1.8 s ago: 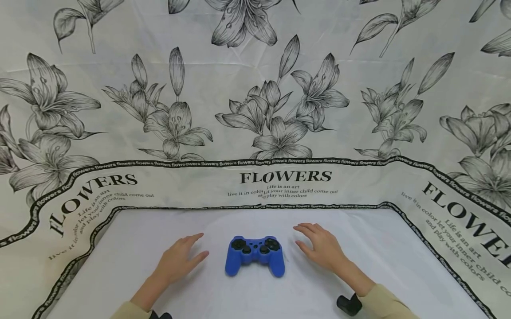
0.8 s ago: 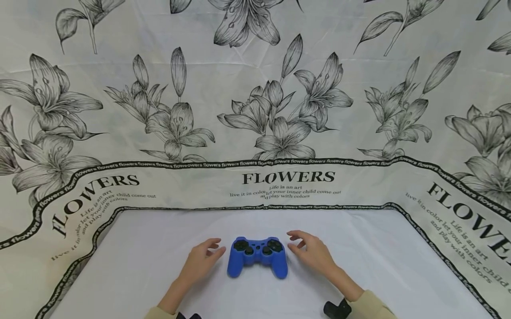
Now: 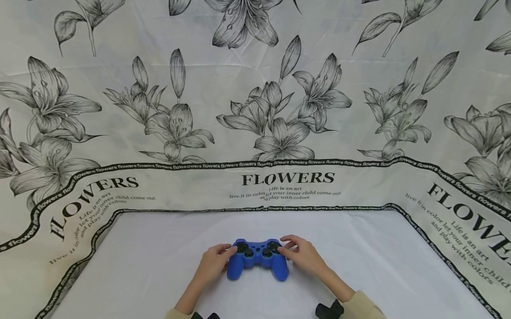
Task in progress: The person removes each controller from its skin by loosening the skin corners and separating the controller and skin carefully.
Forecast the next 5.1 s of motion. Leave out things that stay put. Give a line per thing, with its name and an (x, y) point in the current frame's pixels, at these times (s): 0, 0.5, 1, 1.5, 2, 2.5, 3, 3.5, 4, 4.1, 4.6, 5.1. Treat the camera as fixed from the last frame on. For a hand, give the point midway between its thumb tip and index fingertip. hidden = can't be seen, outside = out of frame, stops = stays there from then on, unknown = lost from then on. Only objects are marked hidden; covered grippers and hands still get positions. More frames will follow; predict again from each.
blue silicone controller skin: (257, 255) (257, 256) (258, 255) (257, 255) (258, 251) (259, 245) (259, 244) (258, 246) (258, 248) stops
left hand: (243, 245) (245, 243) (242, 248) (243, 247) (243, 243) (245, 236) (246, 235) (246, 237) (248, 242) (248, 243) stops

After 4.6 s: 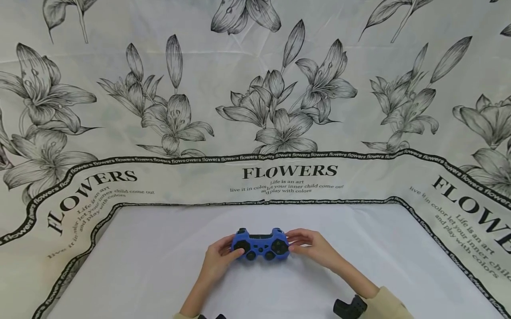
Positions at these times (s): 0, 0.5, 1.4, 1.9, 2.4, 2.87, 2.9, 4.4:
right hand: (294, 240) (296, 231) (277, 232) (276, 236) stops

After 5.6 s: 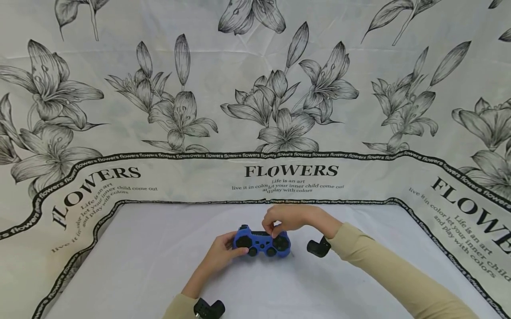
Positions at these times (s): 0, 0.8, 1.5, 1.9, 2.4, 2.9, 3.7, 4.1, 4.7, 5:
right hand: (280, 236) (278, 236) (280, 234) (285, 235) (288, 235) (287, 234) (297, 237) (299, 246) (300, 244) (301, 240)

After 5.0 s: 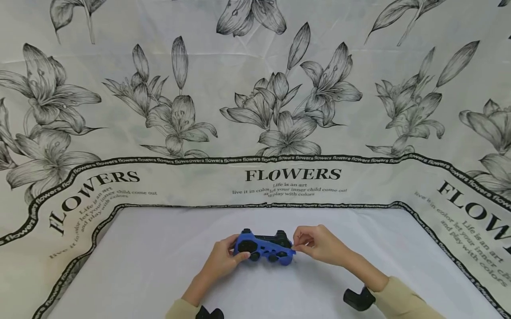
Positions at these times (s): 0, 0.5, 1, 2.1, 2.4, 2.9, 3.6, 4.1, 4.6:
left hand: (256, 244) (257, 246) (256, 245) (264, 234) (270, 238) (272, 240) (268, 241) (267, 243) (265, 246)
right hand: (303, 246) (300, 238) (289, 233) (288, 238) stops

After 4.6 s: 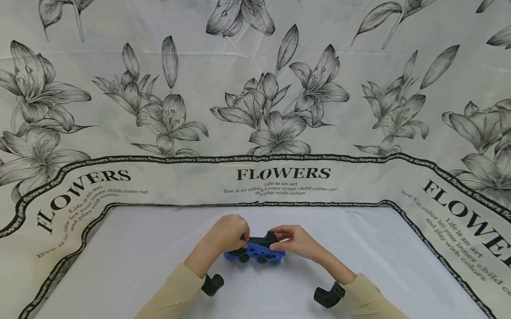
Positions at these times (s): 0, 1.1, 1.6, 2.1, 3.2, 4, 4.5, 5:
left hand: (255, 243) (257, 248) (257, 251) (259, 253) (255, 247) (248, 245) (244, 246) (244, 247)

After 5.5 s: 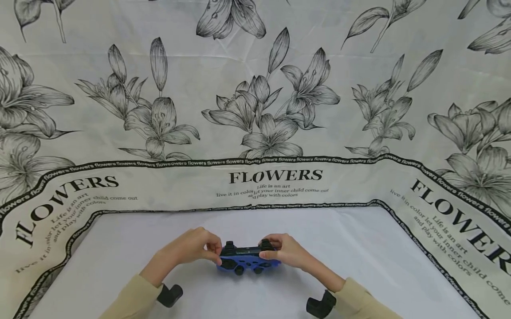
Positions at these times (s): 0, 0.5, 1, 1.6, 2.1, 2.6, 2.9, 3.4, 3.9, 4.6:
left hand: (228, 260) (227, 263) (225, 267) (224, 267) (226, 267) (228, 261) (232, 250) (238, 244) stops

